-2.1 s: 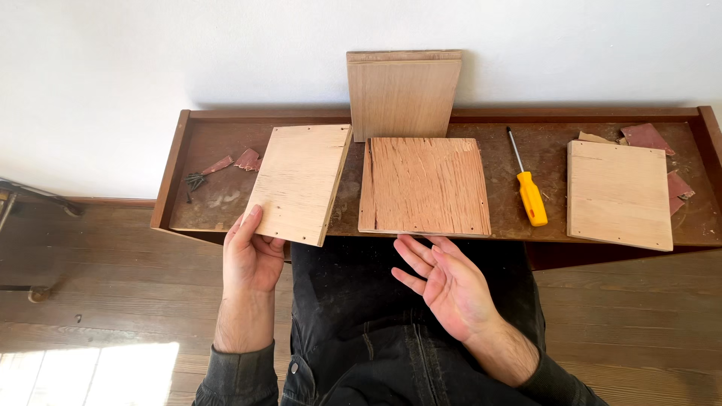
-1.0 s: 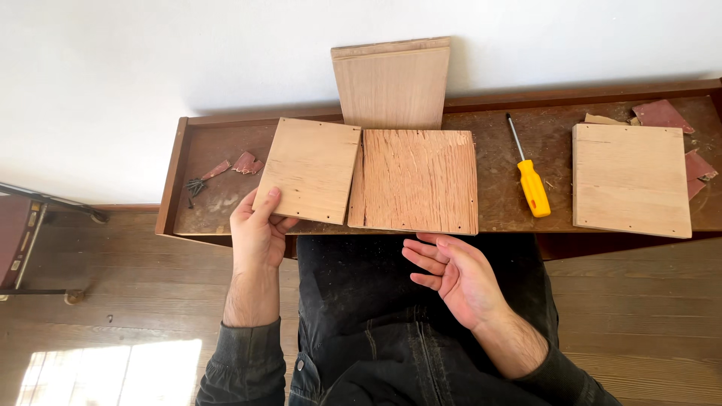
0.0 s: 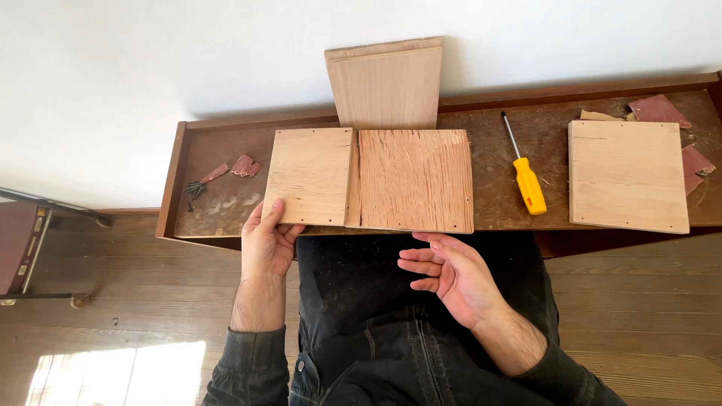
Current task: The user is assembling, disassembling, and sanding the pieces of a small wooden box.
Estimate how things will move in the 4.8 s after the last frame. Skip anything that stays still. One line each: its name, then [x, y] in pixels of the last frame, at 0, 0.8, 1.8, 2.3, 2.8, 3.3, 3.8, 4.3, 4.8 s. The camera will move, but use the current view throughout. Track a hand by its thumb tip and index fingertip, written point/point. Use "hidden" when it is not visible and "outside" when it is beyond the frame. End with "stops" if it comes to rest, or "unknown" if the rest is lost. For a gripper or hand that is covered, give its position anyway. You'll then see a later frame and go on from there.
plywood panel with screw holes: [309, 176] [309, 175] [307, 173] [309, 160] [327, 151] [343, 145] [341, 143] [338, 141] [334, 140]
left hand: [278, 200]/[279, 196] [279, 199]/[279, 195] [278, 197]/[276, 192] [284, 180]/[267, 171] [317, 179]/[295, 152] [339, 178]/[323, 150] [337, 178]/[320, 149] [344, 184]/[318, 150] [349, 187]/[319, 147]
right hand: [434, 243]/[414, 236] [435, 244]/[414, 235] [435, 246]/[414, 235] [434, 246]/[415, 235] [434, 244]/[414, 235] [433, 244]/[414, 234] [433, 244]/[414, 234] [433, 262]/[422, 256] [475, 235]/[466, 229]

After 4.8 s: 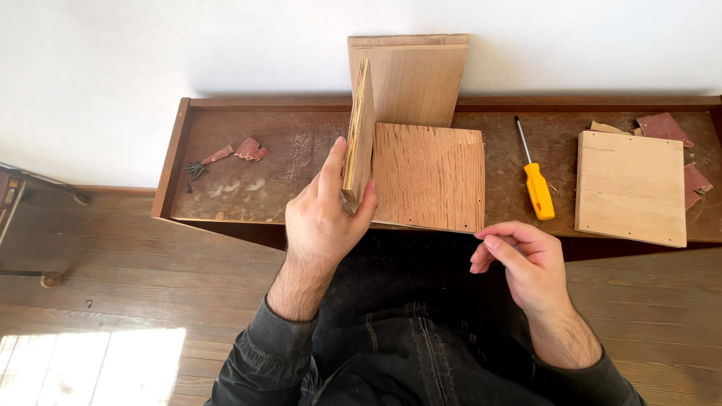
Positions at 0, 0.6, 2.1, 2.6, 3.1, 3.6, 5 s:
plain light plywood panel: [408, 86] [408, 86] [410, 85] [414, 88] [439, 82] [505, 91] [498, 85]
left hand: [369, 182]/[345, 139] [389, 201]/[351, 137] [393, 208]/[368, 150] [379, 194]/[367, 153] [379, 194]/[365, 150] [382, 196]/[366, 149] [378, 195]/[356, 145]
right hand: [488, 239]/[479, 234] [510, 231]/[502, 222] [431, 93]/[452, 40] [436, 94]/[451, 53] [477, 80]/[484, 46] [556, 72]/[563, 61] [554, 61]/[568, 43]

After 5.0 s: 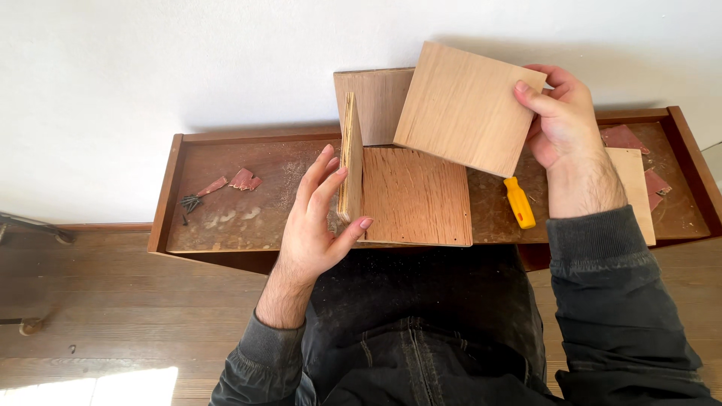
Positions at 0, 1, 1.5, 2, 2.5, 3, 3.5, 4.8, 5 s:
plain light plywood panel: [468, 109] [447, 181] [437, 194] [429, 210] [425, 215] [422, 190] [416, 188] stops
left hand: [367, 216]/[343, 171] [347, 220]/[345, 166] [345, 210]/[350, 182] stops
right hand: [515, 87]/[526, 71] [490, 151]/[491, 137] [480, 173]/[493, 145] [475, 206]/[491, 177] [473, 216]/[483, 190] [457, 165]/[465, 140] [442, 164]/[449, 140] [438, 168]/[445, 144] [438, 169]/[445, 144]

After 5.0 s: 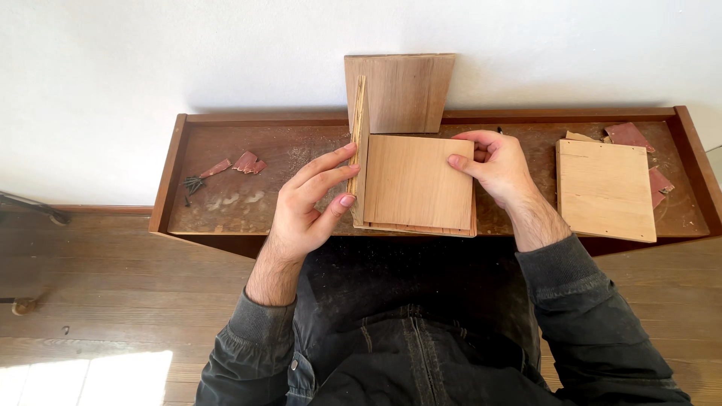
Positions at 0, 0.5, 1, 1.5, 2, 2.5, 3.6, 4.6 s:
plain light plywood panel: [419, 182] [419, 182] [419, 181] [426, 194] [427, 205] stops
left hand: [354, 194]/[360, 170] [354, 194]/[361, 170] [353, 194]/[361, 170] [354, 194]/[360, 169] [355, 194]/[361, 169] [357, 193]/[362, 167] [371, 197]/[378, 183] [370, 198]/[377, 184]
right hand: [447, 160]/[454, 135] [447, 160]/[453, 136] [449, 158]/[455, 132] [465, 186]/[479, 156] [470, 211]/[487, 189] [472, 211]/[487, 188] [471, 216]/[486, 188] [433, 102]/[448, 89]

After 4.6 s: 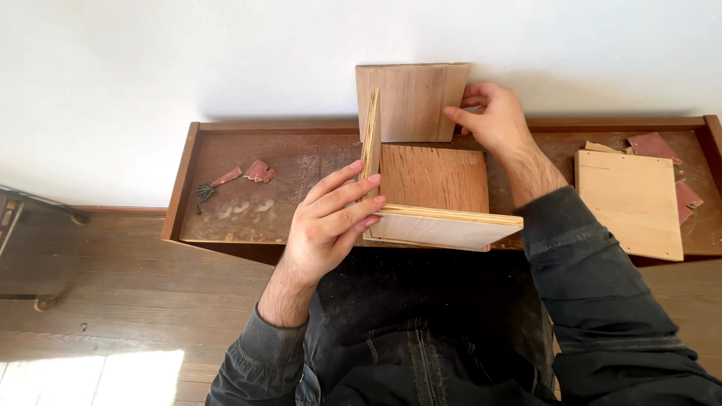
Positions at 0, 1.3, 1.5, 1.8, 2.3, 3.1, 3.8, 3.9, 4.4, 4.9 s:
plywood panel with darker grain streaks: [412, 103] [501, 124] [494, 129] [490, 122] [450, 125] [442, 125] stops
right hand: [447, 111]/[462, 97] [545, 125]/[541, 123] [535, 127]/[532, 131] [529, 124]/[534, 118] [494, 132]/[502, 119] [485, 133]/[494, 118] [492, 133]/[511, 100] [493, 134]/[513, 101] [499, 125]/[516, 98] [495, 126]/[511, 99]

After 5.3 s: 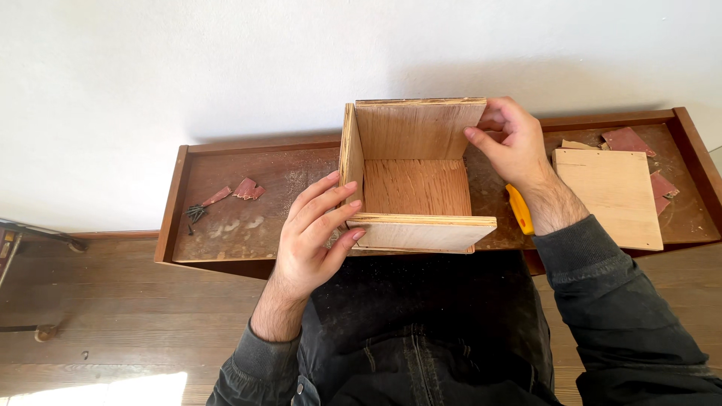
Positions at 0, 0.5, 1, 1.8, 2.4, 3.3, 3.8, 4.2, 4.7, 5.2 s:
plywood panel with screw holes: [351, 165] [350, 166] [350, 167] [347, 170] [347, 170] [347, 170] [347, 170] [349, 175] [341, 177] [299, 177]
plywood panel with darker grain streaks: [417, 129] [418, 130] [417, 129] [435, 116] [435, 120] [430, 115] stops
left hand: [365, 226]/[362, 203] [368, 230]/[356, 200] [363, 235]/[342, 196] [353, 237]/[328, 198] [351, 239]/[325, 200] [335, 228]/[327, 191] [284, 181]/[336, 149] [359, 179]/[354, 195] [335, 187]/[336, 194] [290, 192]/[290, 193]
right hand: [467, 129]/[477, 105] [465, 132]/[476, 105] [466, 132]/[478, 103] [486, 119]/[498, 95] [480, 121]/[489, 97] [511, 114]/[513, 105] [478, 254]/[476, 208] [462, 254]/[466, 231] [465, 249]/[470, 237] [465, 251]/[470, 238]

